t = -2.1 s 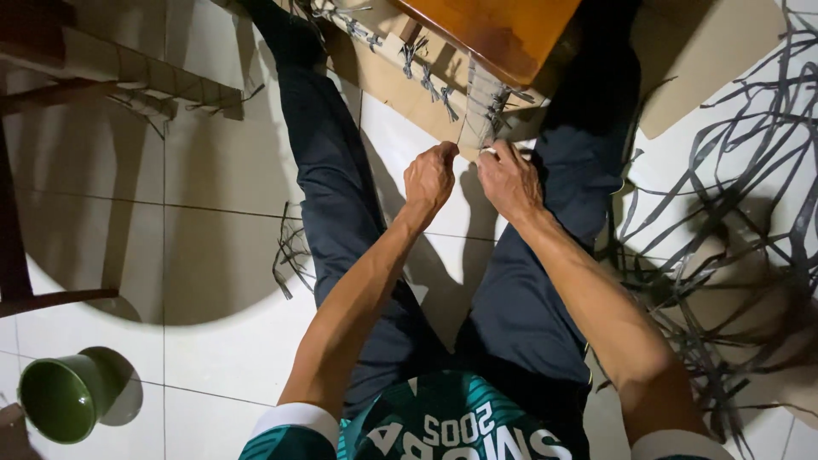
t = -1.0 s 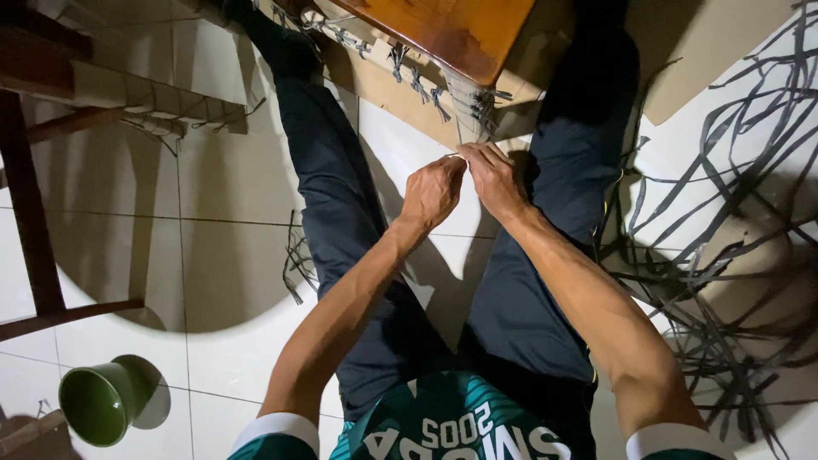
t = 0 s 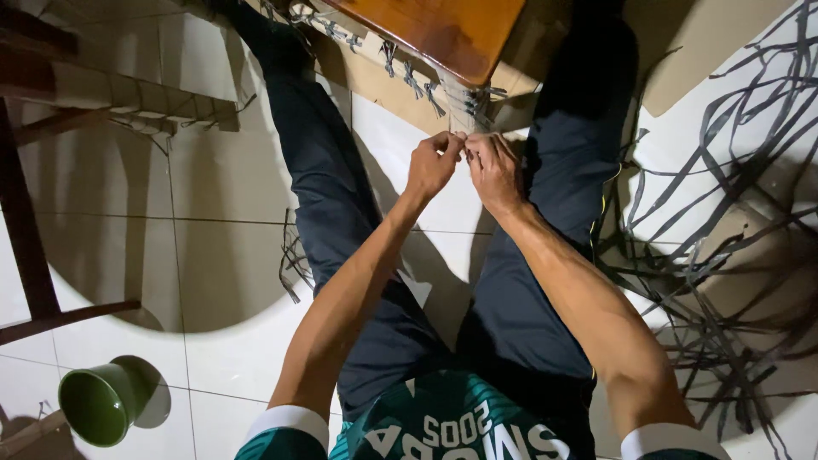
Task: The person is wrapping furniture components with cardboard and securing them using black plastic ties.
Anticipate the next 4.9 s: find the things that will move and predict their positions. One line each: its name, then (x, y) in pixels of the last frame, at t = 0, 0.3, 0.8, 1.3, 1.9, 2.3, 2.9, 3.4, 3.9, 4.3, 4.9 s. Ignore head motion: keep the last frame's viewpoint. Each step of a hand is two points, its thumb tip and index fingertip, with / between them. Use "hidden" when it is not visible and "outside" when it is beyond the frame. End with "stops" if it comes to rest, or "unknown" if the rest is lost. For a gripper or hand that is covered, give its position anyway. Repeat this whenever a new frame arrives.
black plastic tie: (458, 137) (462, 134) (479, 126) (478, 127) (480, 130) (478, 143) (477, 141) (474, 137) (478, 133) (473, 127) hidden
left hand: (461, 139)/(459, 151) (454, 132)/(459, 138) (437, 116)/(441, 117) (440, 114)/(447, 121) (469, 129)/(464, 130) (465, 135)/(471, 137) (466, 138)/(470, 140) (465, 137)/(463, 136) (473, 140)/(470, 135) (447, 126)/(443, 128) (294, 290)/(287, 283)
right hand: (471, 149)/(473, 143) (478, 145)/(479, 141) (523, 120)/(526, 125) (489, 133)/(501, 127) (489, 138)/(489, 140) (476, 157)/(471, 159) (477, 142)/(475, 144) (478, 138)/(473, 139) (482, 137)/(478, 142) (496, 135)/(491, 137) (455, 199)/(454, 196)

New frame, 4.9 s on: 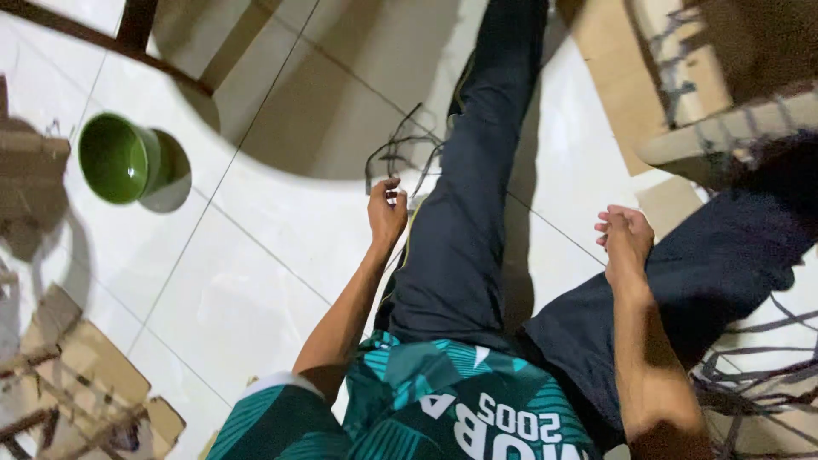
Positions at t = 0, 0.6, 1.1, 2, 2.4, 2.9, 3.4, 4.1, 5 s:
black plastic tie: hidden (394, 151) (364, 128) (568, 214) (634, 244) (720, 203) (698, 181) (669, 151) (679, 159)
left hand: (403, 187)/(400, 177) (391, 173)/(392, 169) (363, 132)/(364, 127) (541, 240)/(550, 237) (590, 269)/(596, 265) (603, 205)/(616, 201) (656, 155)/(666, 143) (674, 154)/(659, 155) (661, 172)/(651, 171)
right hand: (611, 212)/(609, 208) (525, 213)/(524, 213) (517, 213)/(517, 214) (598, 214)/(574, 212) (661, 231)/(636, 229) (746, 206)/(731, 201) (765, 179)/(757, 170) (726, 192)/(731, 178) (678, 176)/(686, 171)

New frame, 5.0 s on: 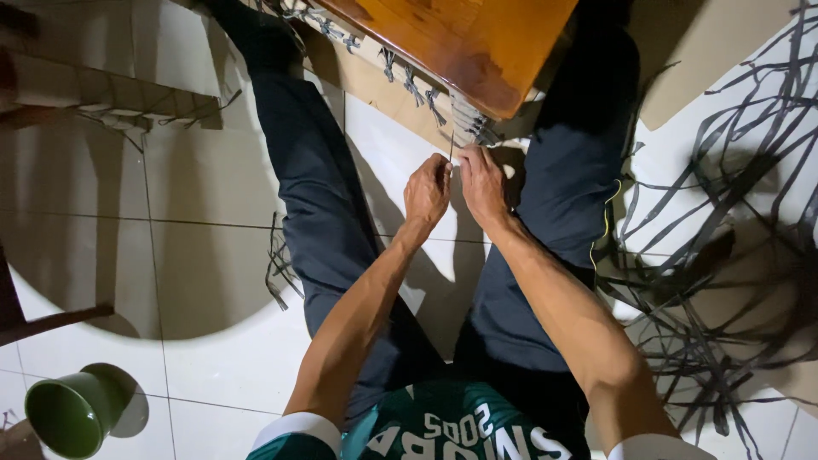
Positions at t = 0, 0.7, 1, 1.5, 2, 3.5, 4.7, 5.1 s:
black plastic tie: (452, 147) (452, 147) (462, 145) (461, 145) (468, 145) (475, 147) (467, 158) (469, 158)
left hand: (449, 164)/(444, 166) (445, 153)/(445, 152) (457, 152)/(457, 144) (461, 147)/(461, 160) (440, 143)/(441, 146) (465, 144)/(459, 145) (458, 156)/(461, 157) (457, 153)/(452, 155)
right hand: (463, 159)/(463, 152) (464, 160)/(456, 150) (464, 160)/(464, 155) (471, 156)/(472, 149) (491, 150)/(488, 150) (479, 148)/(476, 147) (471, 158)/(469, 157) (469, 157)/(466, 157)

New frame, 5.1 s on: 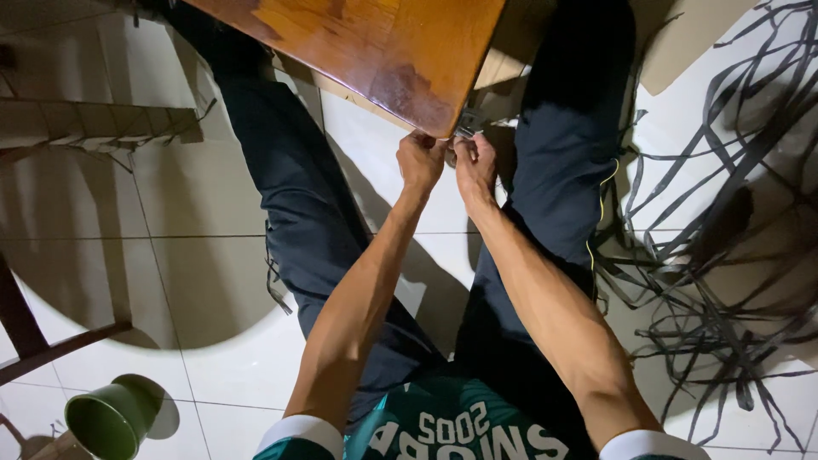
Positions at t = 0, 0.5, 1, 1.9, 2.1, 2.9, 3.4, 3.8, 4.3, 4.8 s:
black plastic tie: hidden hidden hidden (287, 297) (276, 294) (266, 304) (438, 251) (535, 103) (492, 111) (452, 118)
left hand: (445, 135)/(440, 137) (441, 137)/(436, 130) (433, 129)/(424, 126) (295, 316)/(285, 313) (301, 305)/(287, 300) (247, 317)/(237, 298) (393, 285)/(397, 265) (423, 151)/(429, 134) (462, 123)/(467, 115) (436, 142)/(434, 139)
right hand: (457, 138)/(455, 138) (455, 133)/(459, 127) (466, 143)/(471, 145) (442, 216)/(441, 210) (426, 231)/(428, 225) (346, 253)/(348, 244) (456, 176)/(446, 170) (554, 71)/(554, 72) (511, 113)/(511, 120) (560, 171)/(562, 177)

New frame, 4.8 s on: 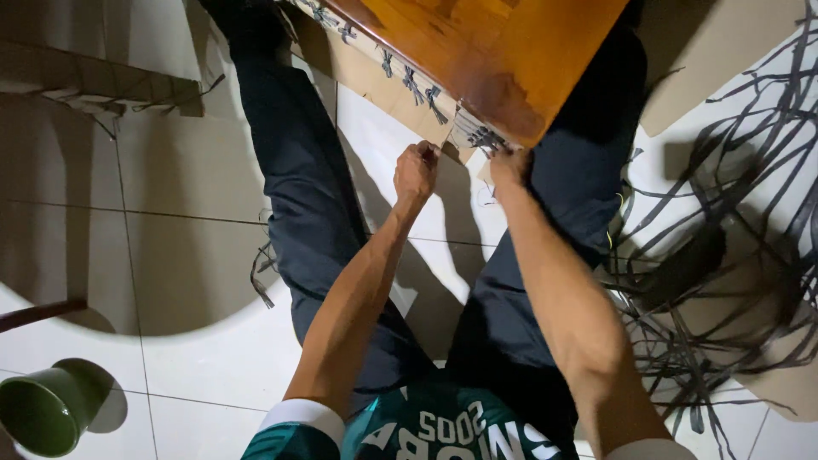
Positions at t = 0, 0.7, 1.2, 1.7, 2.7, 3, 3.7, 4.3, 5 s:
black plastic tie: (450, 134) (447, 147) (447, 154) (447, 155) (455, 150) (454, 150) (450, 148) (456, 145) (455, 142)
left hand: (437, 152)/(434, 150) (429, 165)/(431, 164) (445, 175)/(444, 172) (442, 169)/(441, 169) (448, 155)/(453, 150) (445, 157)/(456, 145) (445, 158)/(452, 148) (443, 156)/(452, 139) (457, 143)/(455, 157)
right hand: (539, 195)/(540, 202) (465, 164)/(461, 149) (459, 155)/(455, 151) (455, 166)/(449, 148) (457, 157)/(456, 153) (456, 154)/(455, 151) (457, 157)/(456, 152) (459, 156)/(460, 157) (463, 150)/(462, 143)

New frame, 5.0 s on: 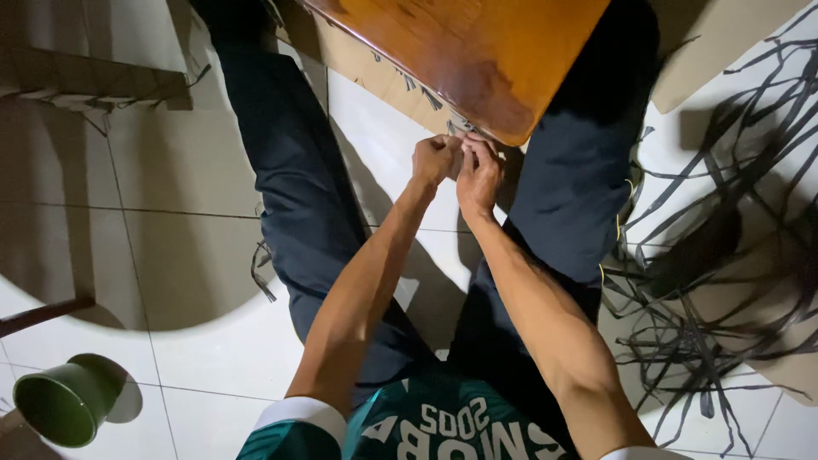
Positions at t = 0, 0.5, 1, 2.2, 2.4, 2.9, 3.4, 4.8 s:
black plastic tie: (456, 135) (458, 135) hidden (461, 164) (462, 166) (446, 171) hidden hidden
left hand: (459, 136)/(459, 150) (430, 126)/(441, 129) (427, 110)/(432, 108) (452, 137)/(448, 130) (459, 131)/(447, 132) (452, 135)/(450, 143) (450, 132)/(451, 131) (447, 130)/(436, 129)
right hand: (465, 145)/(464, 138) (485, 143)/(491, 135) (484, 141)/(485, 142) (478, 137)/(480, 133) (467, 142)/(467, 142) (455, 144)/(456, 148) (456, 147)/(459, 145) (479, 142)/(489, 133)

